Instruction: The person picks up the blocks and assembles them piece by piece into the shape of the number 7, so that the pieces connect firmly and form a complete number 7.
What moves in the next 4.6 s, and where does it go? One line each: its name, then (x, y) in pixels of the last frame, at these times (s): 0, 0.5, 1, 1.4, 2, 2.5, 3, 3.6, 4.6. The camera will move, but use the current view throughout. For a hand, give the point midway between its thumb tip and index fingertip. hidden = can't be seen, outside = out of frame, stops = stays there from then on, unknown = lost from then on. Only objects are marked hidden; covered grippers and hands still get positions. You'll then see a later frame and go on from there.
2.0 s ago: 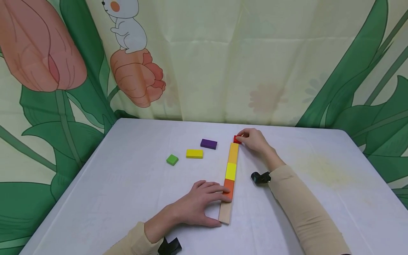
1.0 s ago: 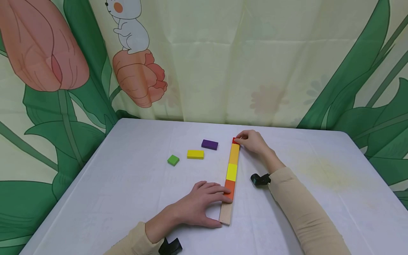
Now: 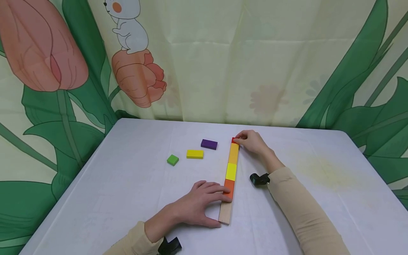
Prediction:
purple rectangular block: (209, 144) (209, 144) (209, 144) (209, 144) (209, 144) (211, 143) (220, 141) (224, 140) (226, 140)
left hand: (230, 214) (230, 213) (226, 193) (220, 159) (214, 144) (213, 145) (221, 142) (225, 141) (227, 140)

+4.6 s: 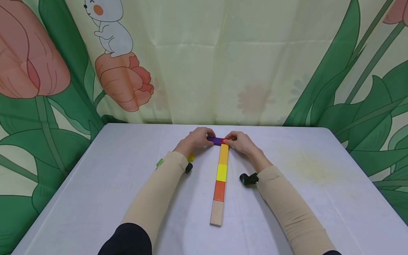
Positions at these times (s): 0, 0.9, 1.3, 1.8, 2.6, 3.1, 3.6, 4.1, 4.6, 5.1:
yellow rectangular block: (191, 157) (191, 157) (191, 157) (191, 157) (191, 157) (191, 157) (184, 157) (188, 151) (194, 144) (197, 140)
left hand: (216, 141) (217, 141) (214, 140) (206, 142) (196, 153) (191, 156) (187, 157) (191, 152) (195, 145) (198, 141)

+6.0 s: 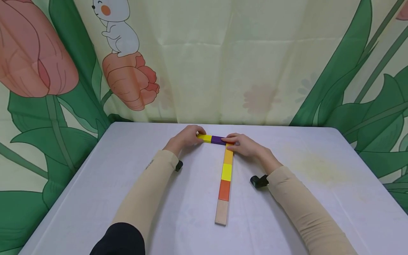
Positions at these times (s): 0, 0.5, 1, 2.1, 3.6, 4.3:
left hand: (206, 138) (206, 138) (206, 138) (199, 139) (171, 163) (172, 162)

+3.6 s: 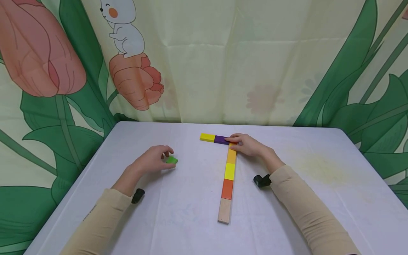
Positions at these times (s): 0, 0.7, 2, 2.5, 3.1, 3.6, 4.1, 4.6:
small green block: (171, 160) (173, 159) (182, 143) (187, 138) (193, 135) (196, 135) stops
left hand: (175, 162) (176, 161) (185, 144) (190, 139) (197, 136) (200, 136) stops

